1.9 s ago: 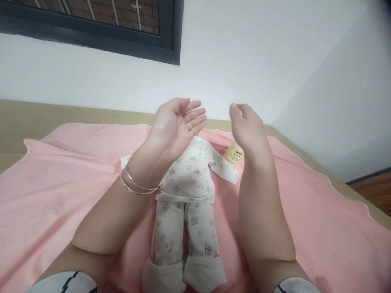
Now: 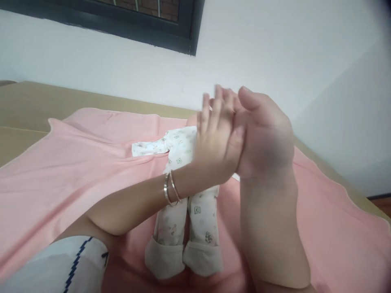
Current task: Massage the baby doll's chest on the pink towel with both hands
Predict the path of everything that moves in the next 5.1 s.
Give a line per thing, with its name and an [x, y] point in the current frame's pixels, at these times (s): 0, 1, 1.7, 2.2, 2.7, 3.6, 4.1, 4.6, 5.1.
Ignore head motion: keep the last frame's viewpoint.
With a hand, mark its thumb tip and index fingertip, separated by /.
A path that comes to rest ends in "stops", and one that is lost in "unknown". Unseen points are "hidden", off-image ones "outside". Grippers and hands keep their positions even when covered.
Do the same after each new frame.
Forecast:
left hand: [246, 130]/[241, 91] [201, 111]/[206, 97] [220, 124]/[220, 108] [186, 87]/[214, 91] unknown
right hand: [241, 84]/[227, 98] [197, 115]/[185, 107] [228, 103]/[202, 95] [157, 137]/[165, 98] [174, 134]/[168, 108] [197, 137]/[195, 130] [193, 145]/[191, 133] [188, 154]/[189, 141] [192, 149]/[203, 139]

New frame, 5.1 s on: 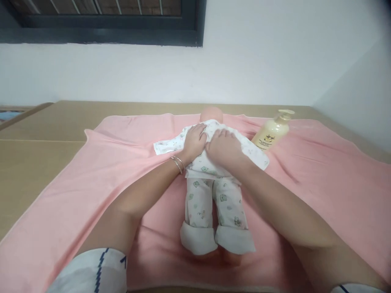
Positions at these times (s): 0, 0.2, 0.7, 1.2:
right hand: [209, 141]/[219, 130] [207, 136]/[205, 125] [212, 141]/[214, 131] [218, 130]/[220, 132]

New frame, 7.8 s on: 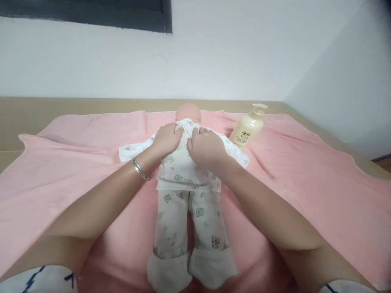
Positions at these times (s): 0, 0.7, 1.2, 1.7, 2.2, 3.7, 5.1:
left hand: [179, 128]/[180, 134] [182, 128]/[181, 135] [182, 133]/[185, 136] [184, 139]/[185, 144] [181, 130]/[183, 135] [181, 136]/[182, 140] [181, 129]/[183, 139]
right hand: [190, 139]/[195, 134] [188, 139]/[193, 135] [190, 137]/[194, 132] [195, 131]/[195, 136] [191, 137]/[195, 138] [191, 135]/[191, 135] [193, 141]/[194, 148]

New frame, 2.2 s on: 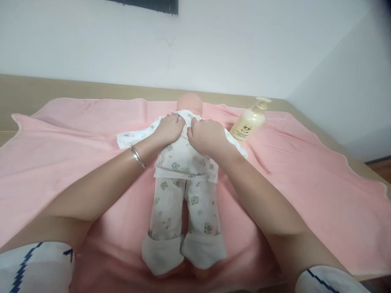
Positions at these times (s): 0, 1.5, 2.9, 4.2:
right hand: [191, 127]/[195, 129] [192, 126]/[192, 126] [193, 132]/[193, 139] [191, 120]/[196, 124]

